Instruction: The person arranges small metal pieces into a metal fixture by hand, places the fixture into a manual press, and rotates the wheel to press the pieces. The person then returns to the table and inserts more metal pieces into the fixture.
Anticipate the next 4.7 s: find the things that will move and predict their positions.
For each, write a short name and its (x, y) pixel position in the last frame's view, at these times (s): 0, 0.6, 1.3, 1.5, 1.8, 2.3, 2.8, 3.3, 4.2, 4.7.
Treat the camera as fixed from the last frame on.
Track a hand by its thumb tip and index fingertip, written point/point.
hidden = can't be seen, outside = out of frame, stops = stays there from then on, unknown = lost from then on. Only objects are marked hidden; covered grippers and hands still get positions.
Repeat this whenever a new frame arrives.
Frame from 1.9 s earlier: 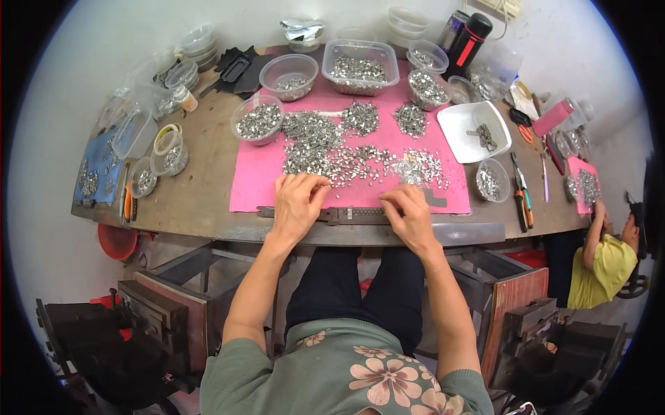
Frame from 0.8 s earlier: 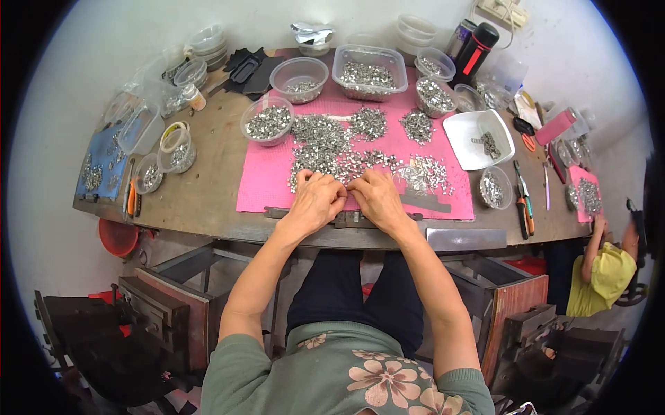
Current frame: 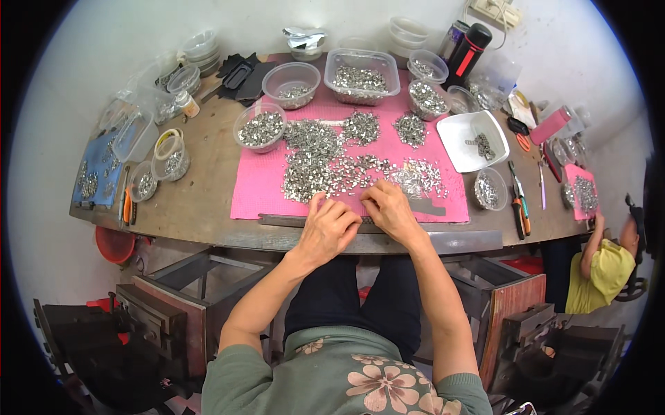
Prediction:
left hand: (353, 224)/(354, 219) (332, 194)/(330, 192) (336, 197)/(330, 193) (335, 198)/(331, 194) (330, 199)/(328, 197) (362, 224)/(362, 218) (345, 210)/(345, 207) (318, 201)/(316, 198) (313, 203)/(312, 201) (333, 206)/(331, 204)
right hand: (364, 201)/(366, 198) (371, 222)/(373, 218) (356, 201)/(354, 198) (344, 195)/(343, 192) (343, 194)/(343, 190) (378, 223)/(380, 219) (375, 219)/(374, 214) (342, 192)/(348, 188) (348, 194)/(349, 191) (361, 194)/(363, 191)

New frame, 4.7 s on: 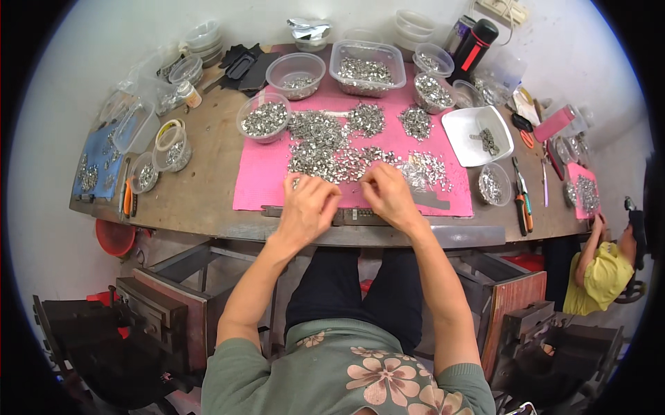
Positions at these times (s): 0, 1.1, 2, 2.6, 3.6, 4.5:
left hand: (336, 198)/(335, 196) (367, 216)/(364, 206) (354, 221)/(341, 201) (344, 229)/(329, 218) (368, 202)/(363, 172) (361, 192)/(360, 185)
right hand: (365, 186)/(367, 184) (400, 213)/(401, 208) (402, 222)/(408, 207) (398, 231)/(407, 217) (373, 202)/(370, 187) (377, 195)/(383, 193)

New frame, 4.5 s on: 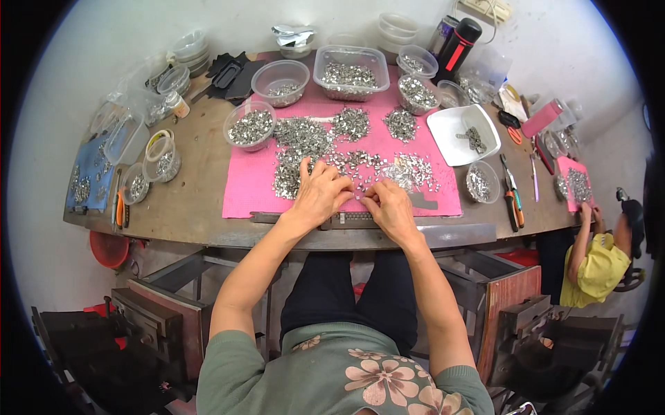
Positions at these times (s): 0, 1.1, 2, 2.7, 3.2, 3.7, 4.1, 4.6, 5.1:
left hand: (349, 196)/(348, 189) (348, 193)/(342, 189) (347, 218)/(346, 212) (353, 221)/(352, 211) (355, 221)/(354, 211) (344, 211)/(346, 201) (351, 213)/(351, 202) (360, 205)/(365, 186) (348, 198)/(347, 194)
right hand: (365, 198)/(371, 196) (370, 199)/(374, 197) (360, 217)/(362, 212) (359, 198)/(360, 193) (370, 202)/(373, 201) (363, 214)/(365, 212) (368, 203)/(368, 199) (378, 198)/(373, 191) (369, 200)/(371, 194)

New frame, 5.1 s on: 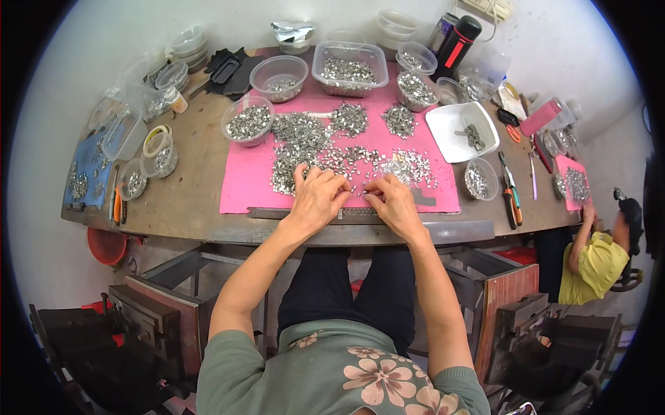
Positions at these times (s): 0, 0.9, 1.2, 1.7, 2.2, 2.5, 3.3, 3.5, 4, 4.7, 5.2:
left hand: (346, 194)/(345, 189) (343, 186)/(341, 183) (353, 205)/(351, 201) (354, 209)/(353, 204) (350, 190)/(345, 187) (347, 187)/(346, 183) (352, 194)/(350, 190) (366, 213)/(364, 207) (358, 191)/(353, 186) (351, 184)/(349, 179) (350, 183)/(349, 179)
right hand: (368, 195)/(369, 190) (368, 210)/(371, 205) (368, 210)/(370, 205) (365, 194)/(372, 191) (367, 195)/(373, 192) (372, 209)/(375, 206) (363, 198)/(364, 196) (375, 205)/(377, 204) (376, 189)/(373, 184) (370, 184)/(375, 180) (368, 183)/(365, 178)

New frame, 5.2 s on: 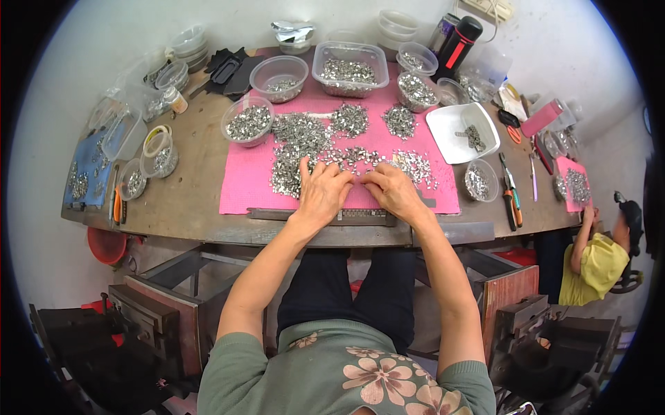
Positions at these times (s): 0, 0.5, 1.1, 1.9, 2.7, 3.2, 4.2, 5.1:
long dark metal fixture with hinged cover: (336, 217) (336, 217) (336, 217) (336, 217) (338, 217) (339, 217) (353, 217) (361, 220)
left hand: (350, 184)/(349, 180) (353, 184)/(351, 180) (360, 183)/(359, 178) (374, 215)/(373, 209) (368, 216)/(368, 208) (373, 216)/(372, 204) (298, 237)/(290, 214) (364, 226)/(366, 209)
right hand: (368, 184)/(365, 179) (368, 184)/(369, 180) (370, 183)/(368, 178) (389, 206)/(388, 191) (385, 211)/(386, 195) (385, 210)/(386, 197) (414, 208)/(420, 198) (385, 205)/(387, 197)

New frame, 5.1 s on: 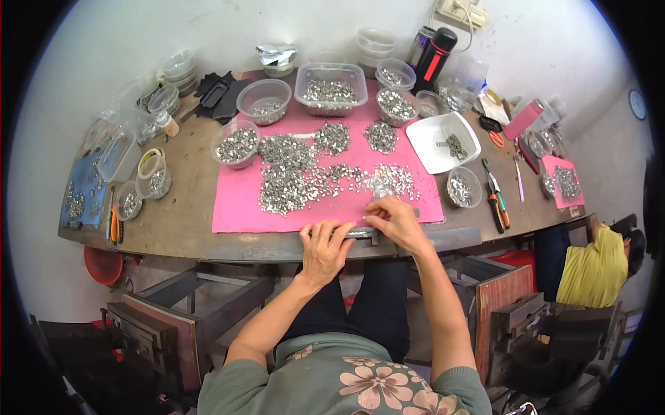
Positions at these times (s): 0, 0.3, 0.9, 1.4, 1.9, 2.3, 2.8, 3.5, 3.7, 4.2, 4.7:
left hand: (350, 240)/(351, 223) (348, 243)/(350, 229) (323, 159)/(321, 155) (324, 161)/(322, 158) (338, 206)/(337, 202) (339, 207)/(338, 204) (353, 229)/(350, 226) (357, 232)/(355, 228) (357, 233)/(355, 230) (346, 242)/(349, 217) (345, 241)/(348, 216)
right hand: (369, 218)/(371, 211) (363, 215)/(363, 212) (359, 217)/(361, 213) (351, 191)/(352, 186) (352, 147)/(355, 145) (351, 150)/(354, 148) (360, 214)/(362, 209) (358, 210)/(359, 206) (368, 206)/(371, 206) (364, 234)/(366, 230) (358, 237)/(358, 232)

